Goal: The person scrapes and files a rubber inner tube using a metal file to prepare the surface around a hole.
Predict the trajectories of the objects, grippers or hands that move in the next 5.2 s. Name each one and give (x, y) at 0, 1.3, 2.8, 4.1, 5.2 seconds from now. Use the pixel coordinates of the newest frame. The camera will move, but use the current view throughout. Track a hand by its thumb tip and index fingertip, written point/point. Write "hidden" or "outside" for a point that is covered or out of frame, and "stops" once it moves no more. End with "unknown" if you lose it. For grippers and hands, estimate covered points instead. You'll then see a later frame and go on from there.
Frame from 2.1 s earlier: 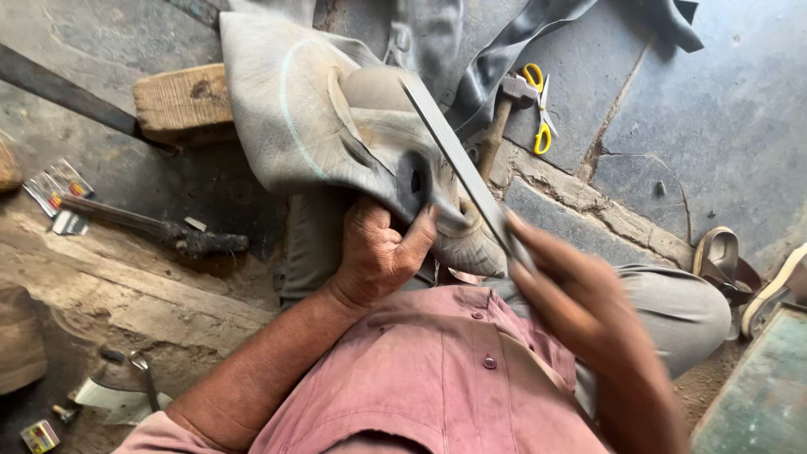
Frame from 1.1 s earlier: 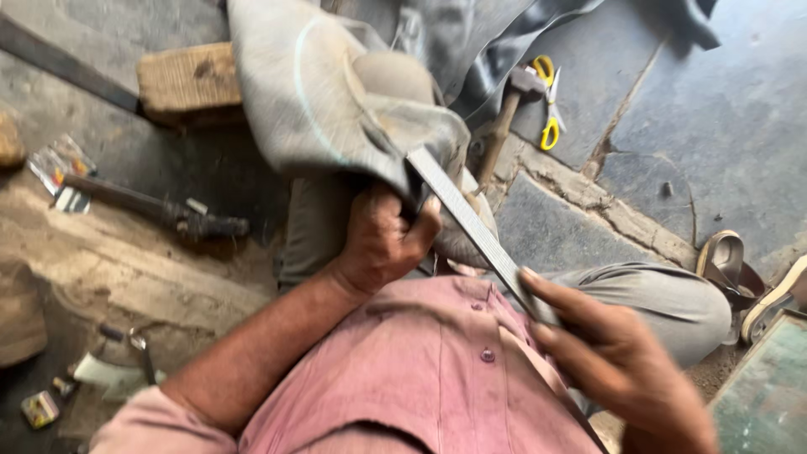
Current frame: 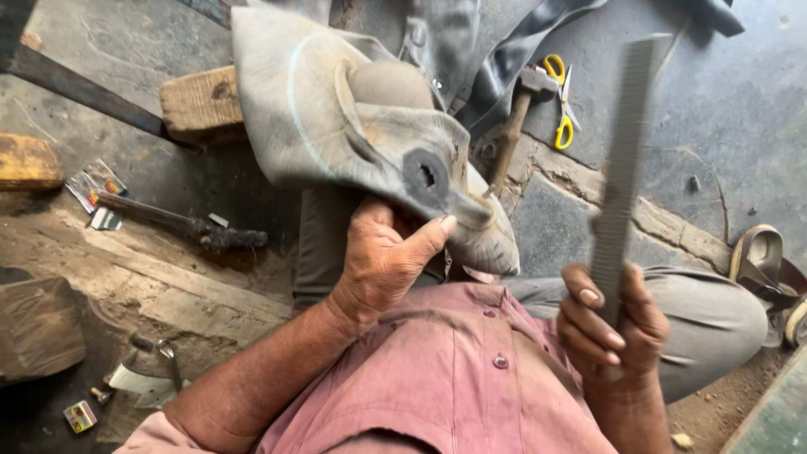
flat metal file: (623, 183) (458, 155) (478, 189) (453, 160) (485, 235)
left hand: (449, 224)/(443, 203) (452, 208)/(450, 195) (437, 214)/(432, 192) (436, 204)/(429, 192) (422, 217)/(416, 233)
right hand: (636, 270)/(596, 226) (502, 267)/(504, 217) (525, 288)/(521, 232) (501, 273)/(501, 217) (532, 333)/(520, 276)

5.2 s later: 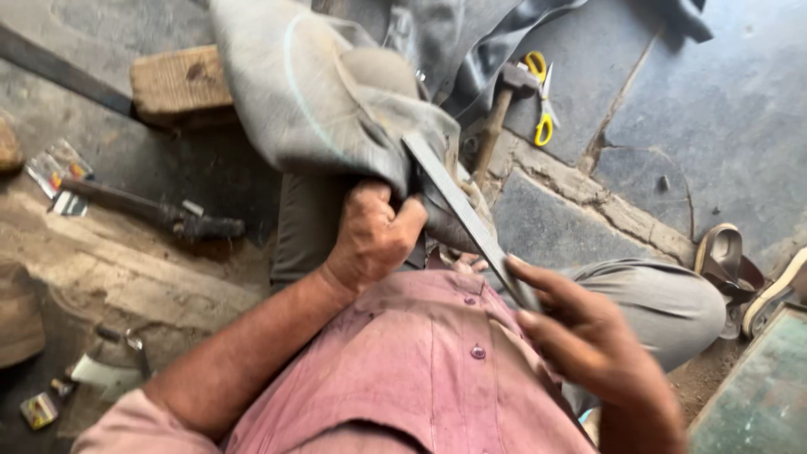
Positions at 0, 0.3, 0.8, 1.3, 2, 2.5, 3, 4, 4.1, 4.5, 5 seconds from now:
flat metal file: (472, 222) (432, 145) (452, 162) (497, 163) (614, 144) (609, 139) (453, 161) (475, 208) (467, 213) (480, 222) (476, 209)
grey rubber inner tube: (338, 107) (325, 120) (326, 115) (305, 138) (316, 143) (318, 138) (319, 131) (318, 130) (323, 125) (322, 123) (332, 119)
left hand: (409, 206)/(403, 221) (408, 204)/(406, 213) (406, 203)/(414, 189) (350, 207)/(357, 190) (387, 213)/(389, 198) (399, 211)/(397, 194) (408, 204)/(406, 200) (418, 198)/(418, 191) (421, 200)/(420, 197) (422, 198)/(418, 186) (420, 196)/(422, 194)
right hand: (518, 316)/(505, 262) (481, 238)/(479, 191) (505, 259)/(499, 211) (522, 228)/(508, 181) (601, 259)/(560, 218) (596, 261)/(562, 215) (503, 273)/(501, 217) (522, 305)/(518, 249) (511, 306)/(511, 247) (528, 312)/(518, 256) (518, 301)/(512, 247)

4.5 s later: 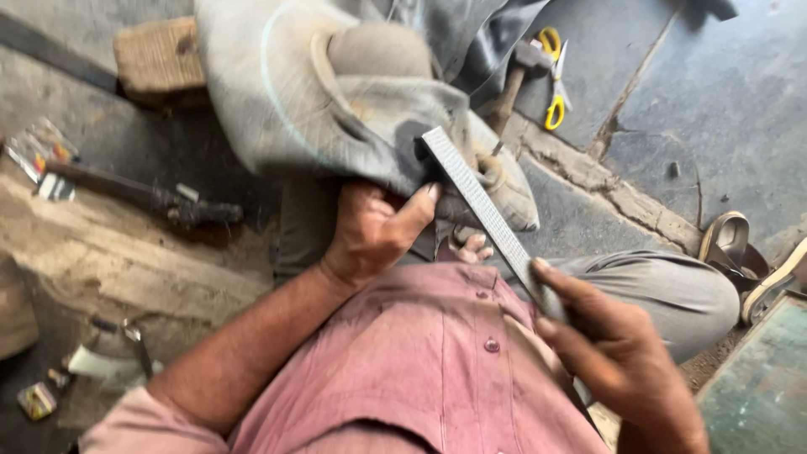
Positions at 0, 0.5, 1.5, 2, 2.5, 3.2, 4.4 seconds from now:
flat metal file: (494, 224) (491, 210) (489, 122) (433, 128) (393, 131) (424, 97) (547, 110)
left hand: (435, 196)/(431, 183) (431, 193)/(433, 190) (536, 191)/(506, 194) (442, 129)/(472, 135) (415, 141)/(445, 142) (455, 117)/(474, 126) (268, 201)/(263, 167)
right hand: (540, 321)/(533, 262) (530, 309)/(526, 252) (511, 253)/(531, 196) (557, 246)/(559, 158) (509, 311)/(512, 208) (549, 315)/(572, 216) (538, 225)/(556, 194)

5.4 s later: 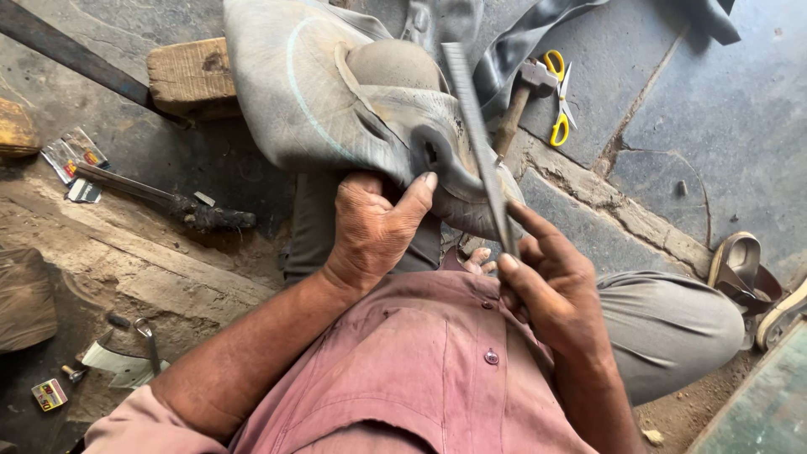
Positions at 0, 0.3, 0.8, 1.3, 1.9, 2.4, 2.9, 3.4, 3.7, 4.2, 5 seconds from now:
flat metal file: (482, 151) (486, 211) (481, 214) (470, 195) (436, 132) (454, 139) (464, 144) (475, 161) (456, 134) (487, 143) (498, 139)
grey rubber inner tube: (348, 116) (345, 112) (353, 100) (358, 101) (344, 108) (346, 109) (347, 108) (342, 106) (346, 110) (337, 131) (380, 130)
left hand: (432, 182)/(429, 193) (430, 182)/(415, 207) (428, 183)/(412, 206) (431, 180)/(416, 199) (433, 181)/(419, 205) (429, 191)/(427, 200) (428, 190)/(431, 194) (428, 192)/(431, 193) (429, 190)/(434, 188) (371, 228)/(381, 236) (398, 210)/(385, 129)
right hand: (506, 261)/(512, 206) (520, 303)/(521, 244) (516, 305)/(515, 247) (500, 291)/(504, 233) (482, 240)/(485, 188) (495, 238)/(494, 189) (506, 244)/(505, 195) (515, 263)/(514, 212) (490, 236)/(493, 186) (505, 207)/(485, 178) (514, 204)/(492, 176)

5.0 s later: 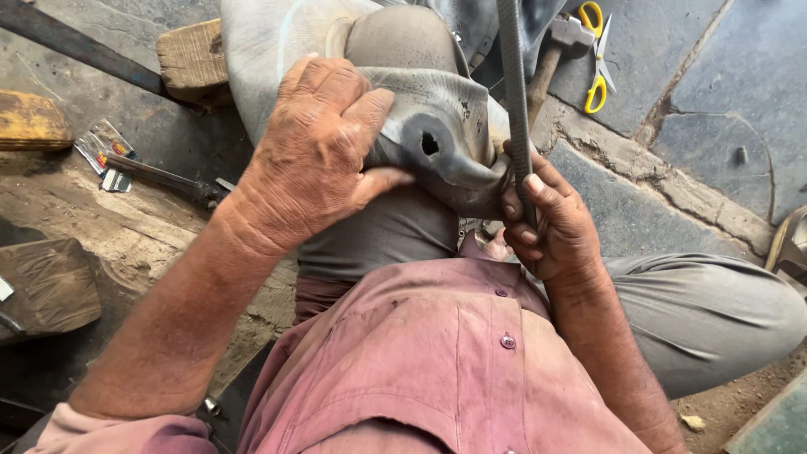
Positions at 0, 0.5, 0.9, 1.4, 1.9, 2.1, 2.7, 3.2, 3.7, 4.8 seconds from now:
flat metal file: (517, 107) (520, 97) (532, 94) (491, 193) (477, 162) (501, 140) (494, 197) (483, 167) (471, 143) (509, 112)
grey rubber inner tube: (385, 101) (395, 89) (390, 78) (357, 66) (341, 61) (343, 62) (346, 57) (354, 56) (340, 50) (354, 83)
left hand: (405, 187)/(389, 100) (411, 170)/(399, 102) (414, 153)/(401, 94) (403, 140)/(400, 94) (396, 127)/(396, 96) (394, 130)/(399, 94) (414, 159)/(401, 110) (420, 145)/(394, 126) (421, 144)/(396, 125) (400, 186)/(382, 142)
right hand: (534, 178)/(511, 148) (538, 173)/(515, 143) (545, 183)/(528, 139) (531, 296)/(536, 228) (523, 275)/(531, 210) (551, 267)/(558, 200) (530, 294)/(535, 231) (512, 271)/(524, 209) (506, 254)/(520, 193) (493, 169)/(503, 112)

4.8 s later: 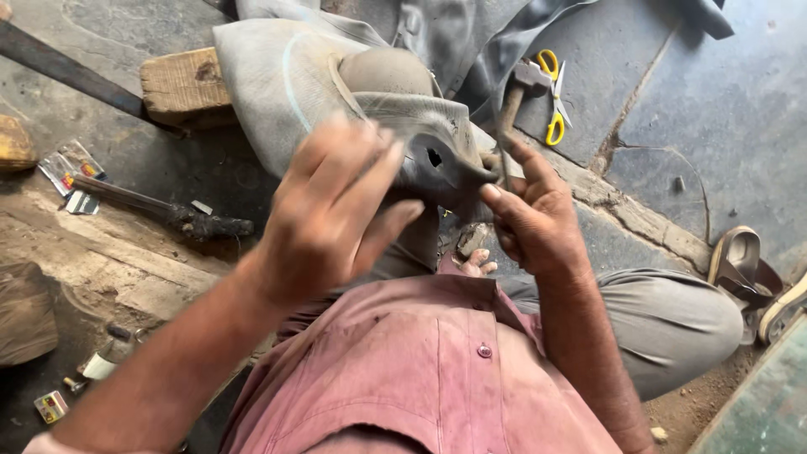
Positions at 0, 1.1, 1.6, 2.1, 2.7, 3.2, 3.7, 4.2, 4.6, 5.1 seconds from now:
flat metal file: (501, 139) (491, 176) (452, 166) (444, 145) (478, 186) (495, 206) (487, 231) (474, 230) (475, 236) (481, 232)
grey rubber inner tube: (356, 111) (348, 119) (348, 116) (347, 121) (351, 117) (352, 111) (355, 105) (344, 104) (340, 107) (338, 107)
left hand: (409, 208)/(393, 168) (431, 205)/(433, 198) (431, 206)/(434, 211) (431, 210)/(438, 206) (434, 205)/(439, 193) (440, 202)/(431, 202) (449, 201)/(433, 208) (442, 213)/(435, 223) (440, 209)/(441, 212) (435, 201)/(442, 188)
right hand: (489, 191)/(494, 138) (511, 275)/(520, 222) (491, 265)/(495, 214) (488, 248)/(489, 197) (518, 277)/(515, 221) (529, 300)/(522, 240) (526, 311)/(521, 250) (510, 312)/(506, 252) (505, 313)/(505, 255) (514, 318)/(514, 260)

